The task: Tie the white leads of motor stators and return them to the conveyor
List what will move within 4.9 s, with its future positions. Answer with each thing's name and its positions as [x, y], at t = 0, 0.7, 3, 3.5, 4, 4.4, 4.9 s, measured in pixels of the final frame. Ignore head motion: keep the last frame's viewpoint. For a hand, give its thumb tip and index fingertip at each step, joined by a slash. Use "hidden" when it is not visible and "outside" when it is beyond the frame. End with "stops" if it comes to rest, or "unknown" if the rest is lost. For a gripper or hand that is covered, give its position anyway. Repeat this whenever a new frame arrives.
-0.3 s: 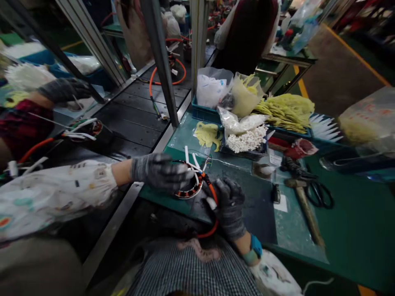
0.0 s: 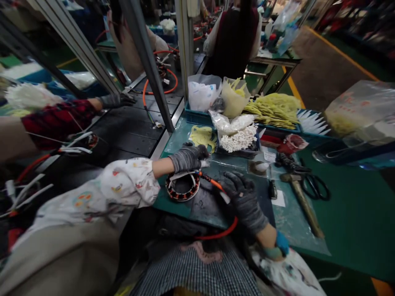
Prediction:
motor stator with white leads and orange cable: [183, 183] [189, 179] [186, 182] [183, 184] [185, 183] [185, 195] [186, 202]
left hand: [206, 164]/[204, 157] [205, 183]/[209, 178] [176, 195]/[186, 191] [178, 201]/[184, 196] [164, 181]/[168, 179] [181, 215]/[187, 176] [178, 217]/[177, 184]
right hand: [222, 188]/[214, 182] [214, 191]/[212, 192] [217, 166]/[202, 165] [192, 189]/[187, 187] [178, 193]/[175, 187] [179, 209]/[173, 200] [183, 219]/[175, 214]

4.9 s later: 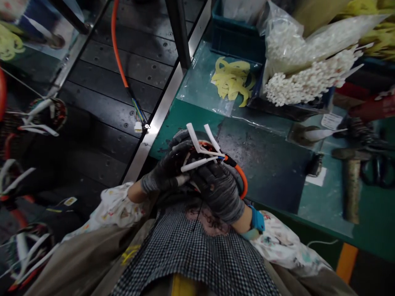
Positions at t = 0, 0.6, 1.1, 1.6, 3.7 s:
motor stator with white leads and orange cable: [201, 163] [206, 167] [210, 167] [213, 166] [202, 135]
left hand: [191, 179]/[193, 145] [201, 182]/[210, 149] [203, 183]/[210, 150] [218, 181]/[204, 147] [192, 153]/[201, 149]
right hand: [196, 180]/[188, 174] [206, 173]/[207, 144] [208, 171]/[212, 143] [223, 170]/[222, 147] [299, 102]/[296, 98]

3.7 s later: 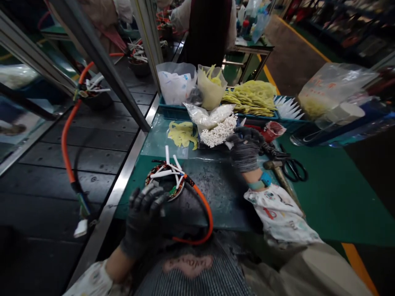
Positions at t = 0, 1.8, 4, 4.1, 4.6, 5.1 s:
motor stator with white leads and orange cable: [165, 181] [172, 177] [170, 176] [169, 176] stops
left hand: [159, 200]/[166, 193] [177, 192]/[174, 192] [171, 193]/[175, 191] [164, 193]/[172, 191] [152, 194]/[164, 194] [169, 192]/[167, 193]
right hand: [227, 140]/[225, 138] [211, 212]/[195, 214] [181, 159]/[179, 153] [178, 167]/[179, 154] [174, 170]/[166, 156] [203, 136]/[202, 135]

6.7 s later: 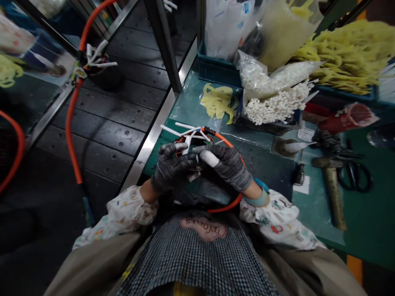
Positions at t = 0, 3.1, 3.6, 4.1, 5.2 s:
motor stator with white leads and orange cable: [194, 154] [201, 168] [206, 171] [211, 175] [228, 158]
small white glue bottle: [295, 147] [216, 192] [217, 195] [234, 191] [239, 166]
white cable tie: hidden [229, 181] [235, 180] [242, 179] hidden
white cable tie: hidden [205, 202] [212, 202] [220, 202] [239, 189]
left hand: [192, 170]/[195, 163] [197, 168]/[194, 145] unknown
right hand: [198, 154]/[191, 152] [213, 195]/[210, 183] [210, 197]/[208, 184] [225, 191]/[220, 181] [234, 166]/[237, 158]

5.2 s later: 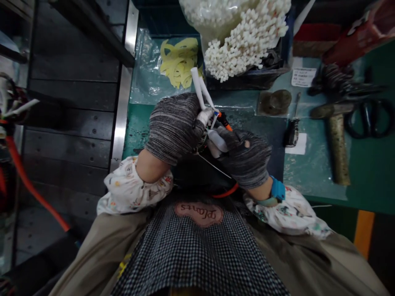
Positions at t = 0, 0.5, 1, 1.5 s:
small white glue bottle: [217, 141] [259, 129] [285, 94] [285, 94]
left hand: [208, 109]/[206, 108] [208, 106]/[203, 107] [204, 109]/[200, 106] [211, 98]/[203, 110]
right hand: [209, 143]/[212, 132] [253, 128]/[250, 120] [289, 93]/[304, 73] unknown

